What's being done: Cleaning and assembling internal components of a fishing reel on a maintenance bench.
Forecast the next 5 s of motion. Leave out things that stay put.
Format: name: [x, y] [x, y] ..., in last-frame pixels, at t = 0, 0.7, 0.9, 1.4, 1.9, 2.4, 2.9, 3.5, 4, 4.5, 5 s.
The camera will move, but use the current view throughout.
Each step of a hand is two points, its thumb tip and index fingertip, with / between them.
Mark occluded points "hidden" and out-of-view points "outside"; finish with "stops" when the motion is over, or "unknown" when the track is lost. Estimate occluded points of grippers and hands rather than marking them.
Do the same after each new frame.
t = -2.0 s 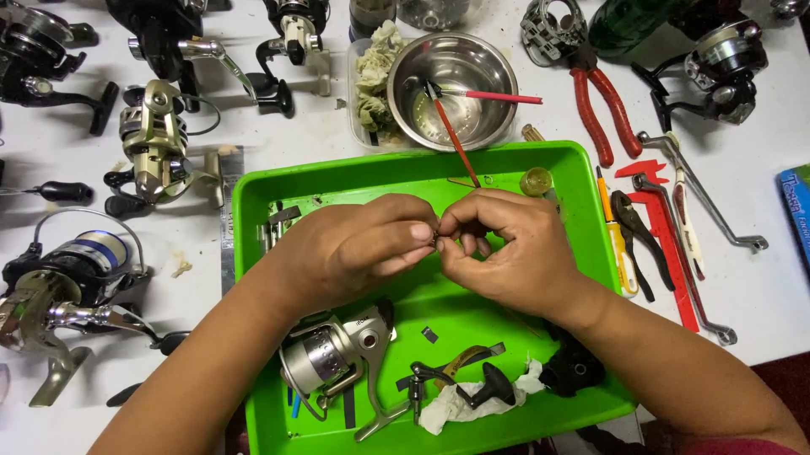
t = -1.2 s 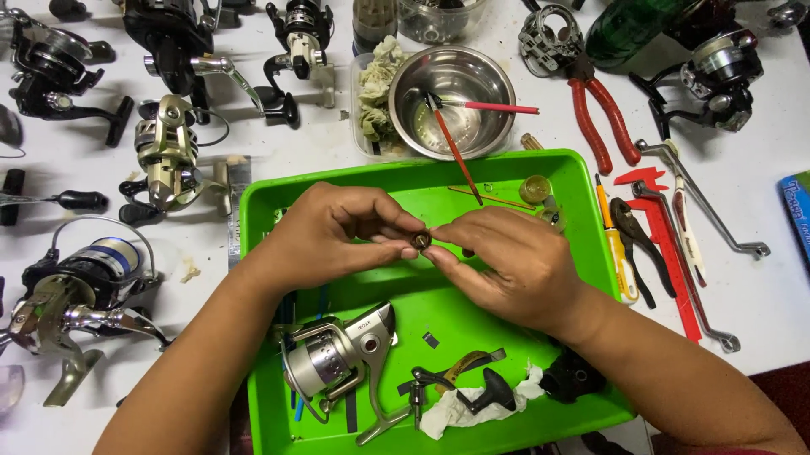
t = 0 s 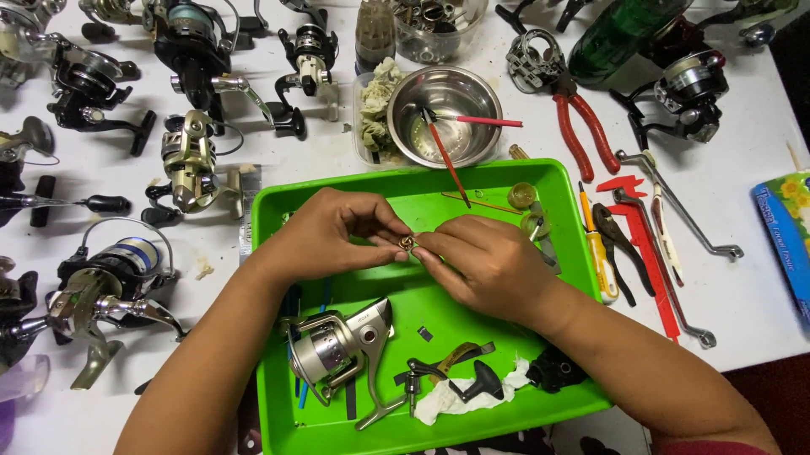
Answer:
small brass pinion gear: [406, 243] [393, 222] [396, 223] [396, 217] [395, 208] [398, 61] [391, 75] [396, 94] [420, 133] hidden hidden
pink-handled brush with wide black bristles: [475, 120] [475, 120] [475, 120] [475, 120] [475, 120] [479, 119] [481, 117] [489, 105] [494, 99] [496, 103] [493, 106]
left hand: [402, 259]/[411, 234] [390, 231]/[383, 216] [392, 231]/[384, 220] [396, 229]/[389, 218] [395, 220]/[393, 206] [402, 79]/[393, 53] [395, 88]/[391, 67] [400, 108]/[400, 89] [417, 146]/[411, 128] stops
right hand: [420, 249]/[416, 243] [420, 276]/[424, 273] [422, 285]/[426, 280] [420, 304]/[419, 297] [432, 310]/[431, 296] [493, 115]/[485, 98] [490, 116]/[509, 115] [499, 102]/[507, 98] [504, 91]/[522, 104] [515, 101]/[515, 100] [516, 102]/[515, 113]

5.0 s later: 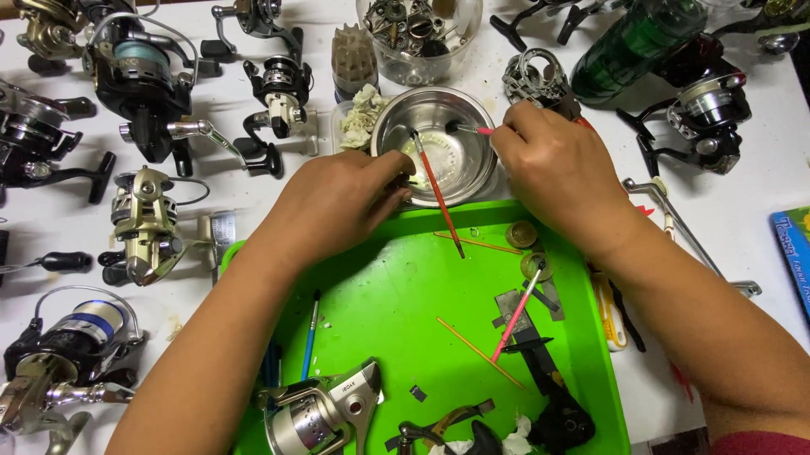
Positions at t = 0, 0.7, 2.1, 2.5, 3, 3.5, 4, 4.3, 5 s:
small brass pinion gear: hidden hidden hidden hidden [389, 150] [390, 142] [386, 138] [384, 121] [406, 90]
pink-handled brush with wide black bristles: [489, 131] [491, 127] [487, 127] [484, 128] [502, 116] [533, 54] outside outside [553, 44]
left hand: [399, 197]/[395, 175] [396, 195]/[392, 174] [394, 195]/[390, 175] [395, 198]/[392, 175] [384, 171]/[391, 136] [383, 158]/[393, 128] [378, 150]/[393, 124] [379, 137]/[386, 105] [406, 110]/[407, 71]
right hand: [514, 138]/[513, 150] [504, 128]/[520, 139] [518, 135]/[518, 144] [521, 130]/[514, 146] [503, 131]/[509, 102] [546, 77]/[561, 57] outside outside [554, 47]/[574, 15]

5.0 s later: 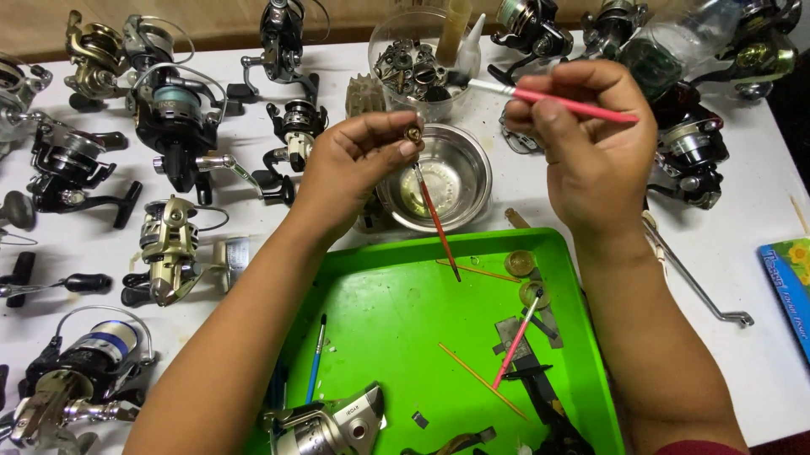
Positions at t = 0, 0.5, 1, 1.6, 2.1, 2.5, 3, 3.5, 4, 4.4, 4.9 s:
small brass pinion gear: [413, 134] [413, 143] [413, 144] [418, 158] [421, 162] [421, 159] stops
pink-handled brush with wide black bristles: [542, 99] [501, 147] [487, 158] [485, 170] [488, 165] [489, 166] [489, 165] [488, 166] stops
left hand: [413, 152]/[414, 118] [411, 160]/[412, 130] [409, 161]/[408, 130] [413, 171]/[415, 142] [413, 178]/[416, 149] [414, 170]/[418, 143] [415, 173]/[416, 138] [412, 163]/[413, 134] [411, 162]/[416, 143] stops
right hand: [541, 104]/[557, 77] [484, 151]/[524, 130] [463, 153]/[461, 144] [454, 171]/[470, 155] [452, 166]/[468, 162] [455, 165]/[468, 166] [454, 162]/[465, 165] [454, 165]/[466, 167] stops

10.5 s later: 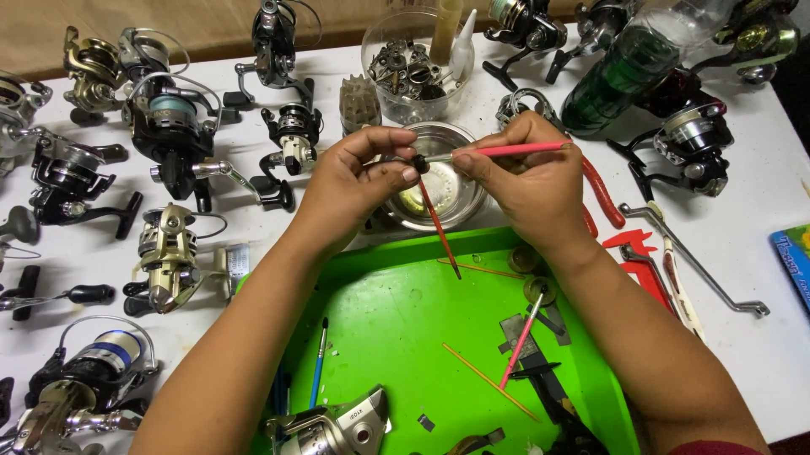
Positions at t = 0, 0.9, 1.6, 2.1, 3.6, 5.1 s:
pink-handled brush with wide black bristles: [494, 152] [486, 170] [492, 155] [486, 168] [492, 157] [513, 141]
right hand: [457, 157]/[485, 151] [456, 169]/[464, 171] [452, 158]/[468, 153] [451, 165]/[455, 167] [454, 160]/[465, 156] [489, 139]/[496, 136]

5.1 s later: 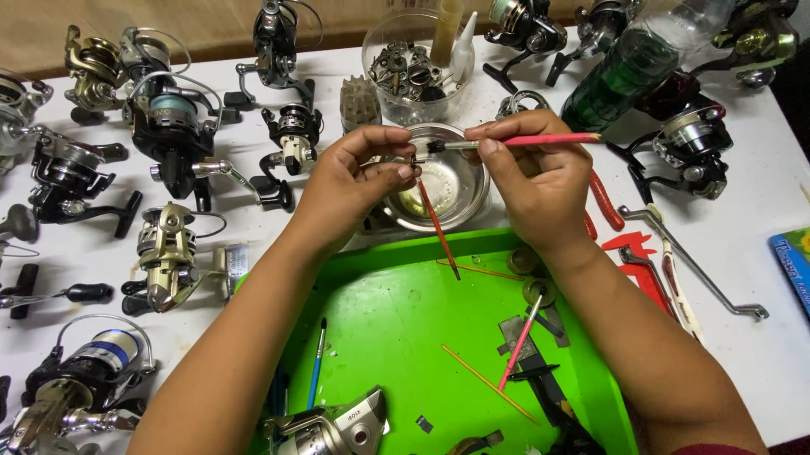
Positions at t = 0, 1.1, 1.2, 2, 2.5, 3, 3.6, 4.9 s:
small brass pinion gear: [413, 162] [415, 161] [414, 158] [387, 146] [356, 101] [309, 131] [310, 122] hidden
pink-handled brush with wide black bristles: [513, 142] [494, 153] [501, 142] [472, 145] [470, 151] [466, 148] [466, 148] hidden
crumpled stained tissue: hidden hidden hidden [349, 183] [349, 183] [349, 183] [342, 176] [389, 177]
left hand: [408, 172]/[405, 137] [418, 176]/[406, 126] [413, 170]/[407, 131] [379, 143]/[395, 133] [346, 113]/[350, 83] [305, 146]/[301, 115] [301, 136]/[301, 107] [400, 194]/[388, 137]
right hand: [488, 139]/[496, 137] [463, 152]/[470, 140] [469, 150]/[484, 127] [466, 132]/[487, 102] [504, 94]/[515, 59] [357, 180]/[356, 169] [349, 156]/[337, 151] [415, 161]/[413, 151]

